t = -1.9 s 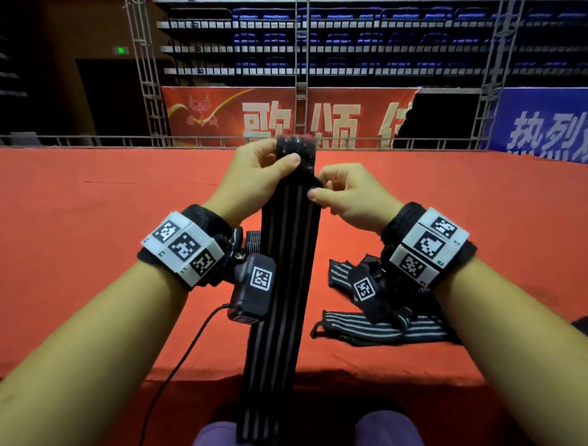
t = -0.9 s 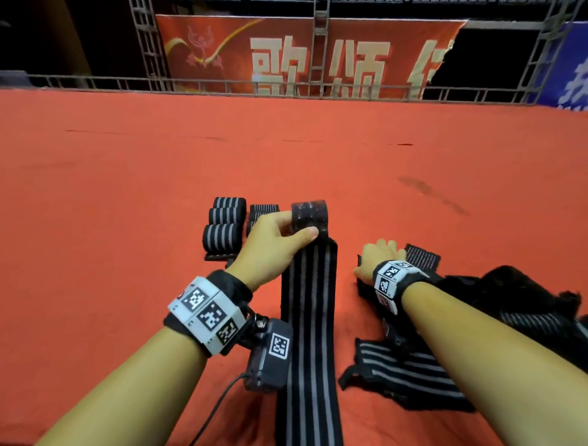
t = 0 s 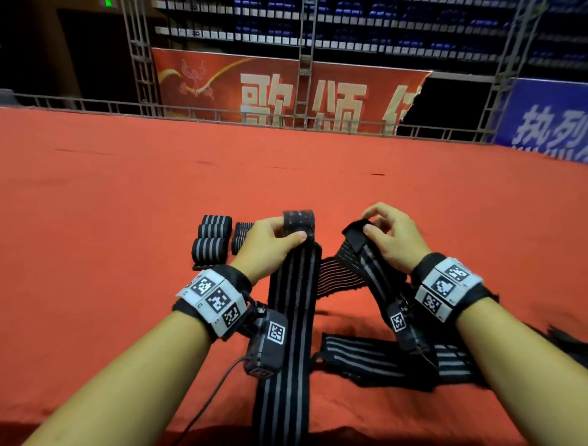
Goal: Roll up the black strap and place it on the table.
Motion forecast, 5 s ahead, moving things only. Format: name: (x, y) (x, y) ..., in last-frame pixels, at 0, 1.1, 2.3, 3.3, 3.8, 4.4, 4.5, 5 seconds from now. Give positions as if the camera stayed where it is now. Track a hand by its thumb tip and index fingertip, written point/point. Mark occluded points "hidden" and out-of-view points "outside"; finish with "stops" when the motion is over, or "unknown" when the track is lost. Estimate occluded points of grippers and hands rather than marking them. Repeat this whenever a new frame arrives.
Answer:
black strap with grey stripes: (292, 317) (322, 315) (312, 313) (308, 302) (303, 305) (283, 300) stops
black strap with grey stripes: (375, 271) (374, 279) (363, 289) (350, 274) (342, 283) (320, 279) (320, 276) (334, 275)
left hand: (303, 232)/(308, 228) (352, 249)/(347, 258) (332, 224)/(338, 232) (315, 190)/(326, 183) (317, 196)/(325, 198) (299, 187)/(305, 194) (290, 183)/(297, 186) (293, 174)/(299, 174)
right hand: (365, 228)/(360, 224) (362, 220)/(365, 221) (347, 238)/(350, 238) (354, 169)/(358, 176) (343, 195)/(342, 196) (328, 230)/(321, 236) (329, 227)/(323, 235) (367, 219)/(366, 202)

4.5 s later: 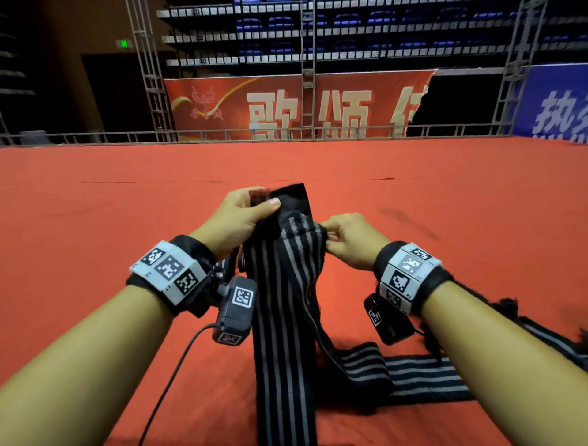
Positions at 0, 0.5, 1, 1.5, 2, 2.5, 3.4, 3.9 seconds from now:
black strap with grey stripes: (279, 317) (279, 316) (284, 310) (270, 296) (252, 297) (260, 372) (249, 330) (232, 312)
black strap with grey stripes: (311, 294) (322, 293) (330, 279) (313, 254) (280, 247) (275, 250) (271, 266) (248, 244)
left hand: (278, 202)/(285, 204) (281, 193)/(286, 193) (271, 181)/(284, 184) (248, 165)/(247, 184) (230, 149)/(233, 154) (240, 151)/(260, 152) (216, 151)/(221, 163) (163, 125)/(171, 138)
right hand: (323, 242)/(317, 251) (362, 231)/(361, 213) (302, 182)/(304, 186) (275, 127)/(266, 133) (204, 89)/(188, 87) (247, 143)/(249, 168) (359, 380)/(351, 347) (363, 361)/(375, 354)

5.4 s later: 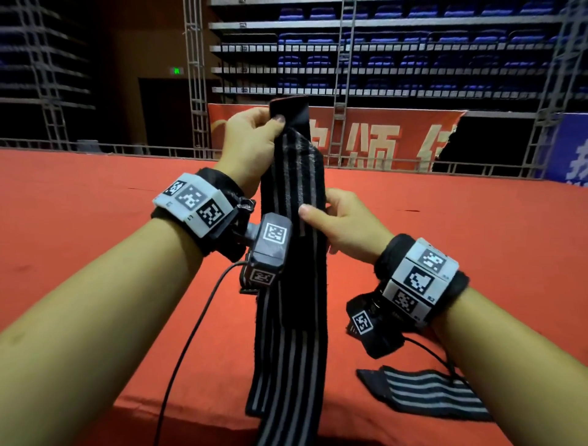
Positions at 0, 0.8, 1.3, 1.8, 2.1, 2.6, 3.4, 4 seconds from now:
black strap with grey stripes: (268, 299) (311, 268) (325, 261) (346, 264) (327, 254) (327, 279) (330, 285) (324, 304)
black strap with grey stripes: (301, 276) (319, 259) (333, 257) (350, 264) (329, 254) (329, 279) (332, 285) (326, 304)
left hand: (282, 120)/(291, 121) (321, 117)/(332, 117) (336, 169)/(349, 158) (351, 208)/(343, 206) (320, 150)/(325, 151) (334, 201)/(335, 204) (329, 150)/(324, 158) (320, 218)/(322, 216)
right hand: (301, 206)/(302, 213) (333, 166)/(350, 162) (349, 146)/(346, 143) (355, 144)/(351, 147) (326, 242)/(323, 231) (350, 164)/(347, 162) (343, 153)/(338, 159) (336, 220)/(332, 213)

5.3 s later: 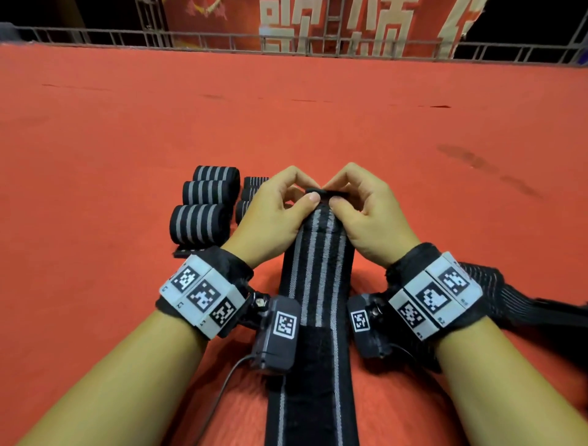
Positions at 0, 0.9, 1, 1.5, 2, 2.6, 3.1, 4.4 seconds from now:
black strap with grey stripes: (315, 313) (319, 316) (319, 315) (320, 314) (324, 315) (325, 311) (333, 299) (342, 290)
black strap with grey stripes: (315, 313) (319, 316) (319, 315) (320, 314) (322, 315) (323, 311) (333, 299) (342, 290)
left hand: (318, 194)/(317, 195) (323, 201)/(321, 215) (326, 202)/(322, 213) (329, 190)/(325, 203) (329, 189)/(327, 213) (336, 182)/(328, 197) (344, 190)/(335, 182) (348, 214)/(345, 185)
right hand: (334, 197)/(329, 197) (341, 205)/(331, 205) (339, 203)/(328, 205) (338, 192)/(332, 195) (348, 200)/(341, 198) (337, 191)/(341, 193) (343, 178)/(337, 198) (347, 205)/(348, 189)

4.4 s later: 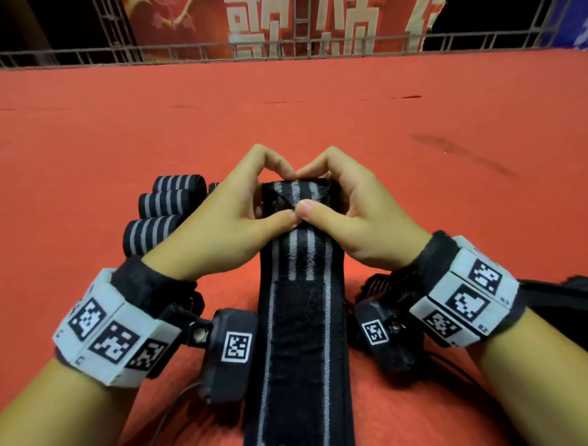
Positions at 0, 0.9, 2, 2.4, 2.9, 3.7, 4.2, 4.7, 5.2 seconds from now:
black strap with grey stripes: (301, 294) (296, 298) (290, 272) (258, 256) (293, 272) (294, 275) (303, 269) (303, 270) (293, 267)
black strap with grey stripes: (301, 294) (296, 298) (290, 272) (258, 256) (293, 272) (294, 275) (303, 269) (303, 270) (293, 267)
left hand: (300, 211)/(293, 179) (304, 198)/(295, 192) (278, 163)/(268, 159) (248, 151)/(232, 125) (299, 188)/(286, 155) (295, 177)/(287, 164) (293, 174)/(290, 154) (297, 175)/(296, 169) (285, 154)/(287, 155)
right hand: (298, 201)/(300, 184) (297, 220)/(307, 190) (274, 225)/(288, 175) (285, 304)/(251, 231) (310, 158)/(310, 174) (290, 175)/(296, 173) (304, 184)/(303, 155) (305, 181)/(306, 172) (305, 176)/(298, 164)

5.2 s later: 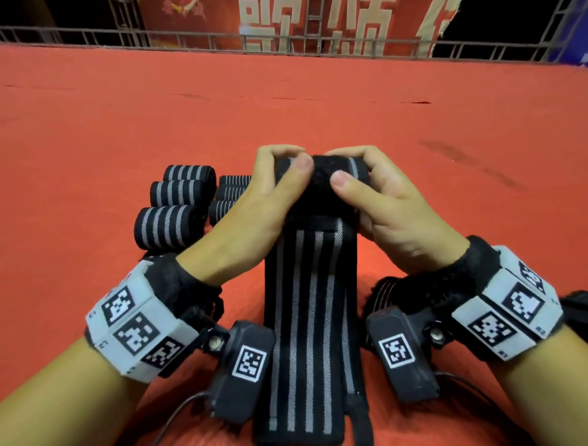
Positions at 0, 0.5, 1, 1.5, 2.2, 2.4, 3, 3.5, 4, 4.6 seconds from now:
black strap with grey stripes: (312, 267) (313, 256) (318, 247) (310, 240) (312, 231) (316, 232) (322, 218) (316, 204) (322, 188) (316, 189)
black strap with grey stripes: (312, 267) (313, 256) (318, 247) (310, 240) (312, 231) (316, 232) (322, 218) (316, 204) (322, 188) (316, 189)
left hand: (317, 154)/(313, 155) (317, 161)/(305, 143) (319, 159)/(315, 151) (322, 176)/(320, 158) (319, 181)/(314, 155) (319, 179)/(314, 154) (319, 175)/(313, 153) (321, 179)/(310, 152) (319, 183)/(303, 146) (306, 185)/(285, 151)
right hand: (332, 177)/(322, 164) (326, 175)/(327, 165) (329, 177)/(331, 143) (330, 168)/(322, 160) (327, 167)/(324, 166) (327, 179)/(328, 163) (333, 165)/(325, 155) (334, 161)/(324, 161) (332, 177)/(335, 162) (330, 184)/(328, 169)

